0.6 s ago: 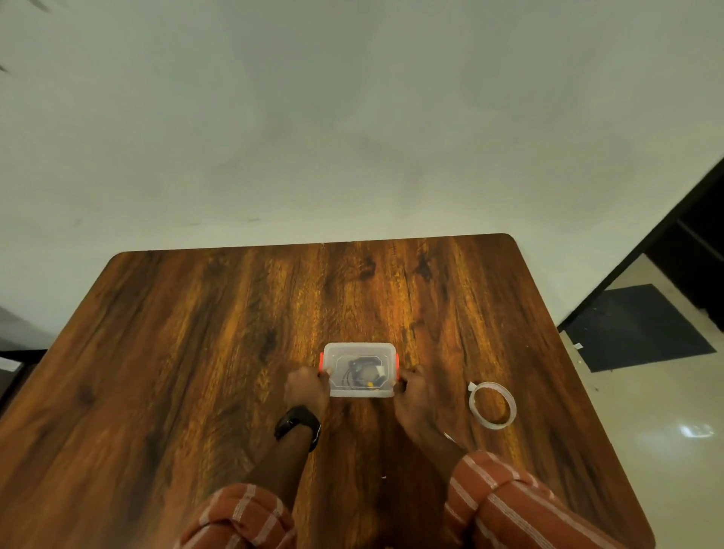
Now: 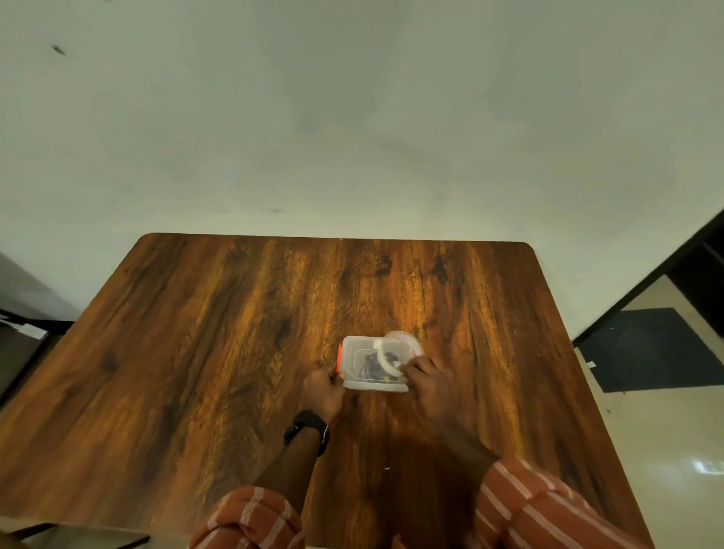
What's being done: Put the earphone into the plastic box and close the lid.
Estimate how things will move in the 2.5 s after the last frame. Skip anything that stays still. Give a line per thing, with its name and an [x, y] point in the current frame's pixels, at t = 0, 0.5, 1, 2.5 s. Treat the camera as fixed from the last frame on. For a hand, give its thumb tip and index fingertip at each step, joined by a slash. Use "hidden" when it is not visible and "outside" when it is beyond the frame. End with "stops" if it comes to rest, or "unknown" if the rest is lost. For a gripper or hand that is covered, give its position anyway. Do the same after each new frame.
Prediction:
clear tape roll: [399, 353] [379, 362] stops
small metal scissors: hidden [467, 451] [468, 453] [422, 367]
left hand: [342, 375]/[347, 379] [337, 379]/[346, 383] [339, 379]/[344, 379] [365, 374]/[371, 379]
right hand: [402, 386]/[399, 371] [397, 388]/[401, 369] [477, 463]/[476, 441] [437, 366]/[436, 363]

